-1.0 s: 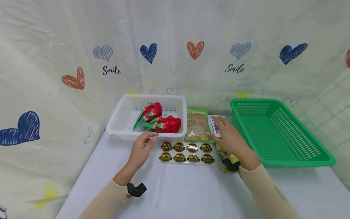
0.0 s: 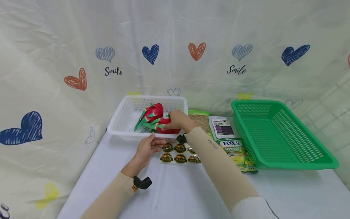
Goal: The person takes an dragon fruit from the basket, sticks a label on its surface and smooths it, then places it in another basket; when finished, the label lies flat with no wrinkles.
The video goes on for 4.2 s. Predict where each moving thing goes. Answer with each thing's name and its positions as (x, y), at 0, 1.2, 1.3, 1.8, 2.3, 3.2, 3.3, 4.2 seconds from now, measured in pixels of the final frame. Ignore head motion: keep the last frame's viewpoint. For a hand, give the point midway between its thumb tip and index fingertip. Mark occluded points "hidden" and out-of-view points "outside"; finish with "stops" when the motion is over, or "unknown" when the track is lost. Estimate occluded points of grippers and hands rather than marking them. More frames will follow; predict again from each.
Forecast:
red dragon fruit with green tips: (166, 126) (169, 121) (170, 120) (178, 125) (191, 148) (203, 182) (203, 182) (207, 183)
left hand: (163, 137) (163, 137) (163, 136) (163, 137) (163, 137) (162, 136) (162, 136) (171, 146)
right hand: (170, 126) (174, 121) (175, 119) (185, 126) (198, 148) (209, 179) (208, 179) (216, 162)

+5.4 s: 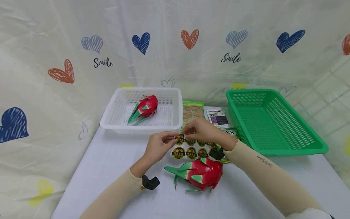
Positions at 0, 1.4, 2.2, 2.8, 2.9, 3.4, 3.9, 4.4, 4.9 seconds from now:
round gold and black label: (180, 139) (201, 146) (208, 171) (214, 175) stops
round gold and black label: (191, 141) (180, 140) stops
sheet of round gold labels: (196, 148) (185, 144) (187, 147) stops
left hand: (183, 138) (166, 139) (205, 170) (211, 177) (211, 176) (210, 176) (208, 172) (211, 178) (211, 180)
right hand: (189, 137) (210, 144) (215, 166) (223, 174) (222, 173) (223, 173) (223, 170) (223, 174) (225, 177)

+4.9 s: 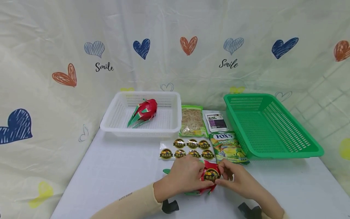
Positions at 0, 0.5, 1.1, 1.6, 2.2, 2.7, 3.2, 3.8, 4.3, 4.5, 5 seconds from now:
red dragon fruit with green tips: (203, 178) (203, 177) (200, 176) (212, 181) (218, 191) (230, 195) (258, 173) (281, 143) (274, 122) (269, 121) (264, 126)
round gold and black label: (211, 176) (211, 176) (208, 176) (225, 181) (233, 190) (247, 194) (279, 173) (306, 144) (290, 119) (284, 118) hidden
left hand: (210, 182) (206, 177) (202, 170) (211, 145) (252, 145) stops
right hand: (223, 179) (224, 176) (201, 173) (215, 179) (221, 190) (235, 193) (266, 171) (293, 138) (283, 117) (279, 116) (272, 122)

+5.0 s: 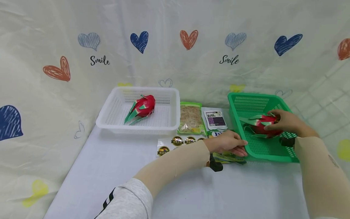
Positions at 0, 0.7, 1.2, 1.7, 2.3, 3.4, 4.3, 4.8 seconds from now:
left hand: (251, 146) (249, 145) (224, 141) (175, 132) (165, 130) stops
right hand: (272, 121) (273, 112) (262, 117) (244, 122) (192, 111) (148, 103) (147, 103) (149, 98)

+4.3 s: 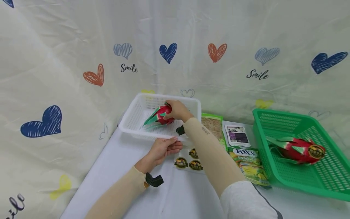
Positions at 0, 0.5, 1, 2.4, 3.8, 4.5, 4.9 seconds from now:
red dragon fruit with green tips: (165, 114) (167, 109) (185, 120) (221, 191) stops
round gold and black label: (194, 153) (194, 153) (194, 153) (194, 153) (202, 153) (206, 152) (212, 150)
sheet of round gold labels: (194, 159) (194, 159) (194, 159) (194, 159) (214, 165) (216, 163) (211, 164)
left hand: (184, 140) (183, 139) (183, 139) (189, 148) (202, 153) (205, 150) (199, 150)
right hand: (168, 110) (173, 106) (191, 119) (226, 189) (222, 153) (215, 151) (222, 149)

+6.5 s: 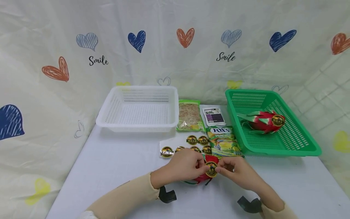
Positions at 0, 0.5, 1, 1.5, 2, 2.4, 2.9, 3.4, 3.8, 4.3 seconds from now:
left hand: (209, 172) (206, 171) (205, 170) (205, 171) (208, 177) (206, 176) (201, 170) (198, 169) (196, 163) (220, 143)
right hand: (222, 172) (221, 172) (221, 168) (221, 168) (220, 173) (222, 176) (222, 176) (214, 164) (200, 165) (205, 168)

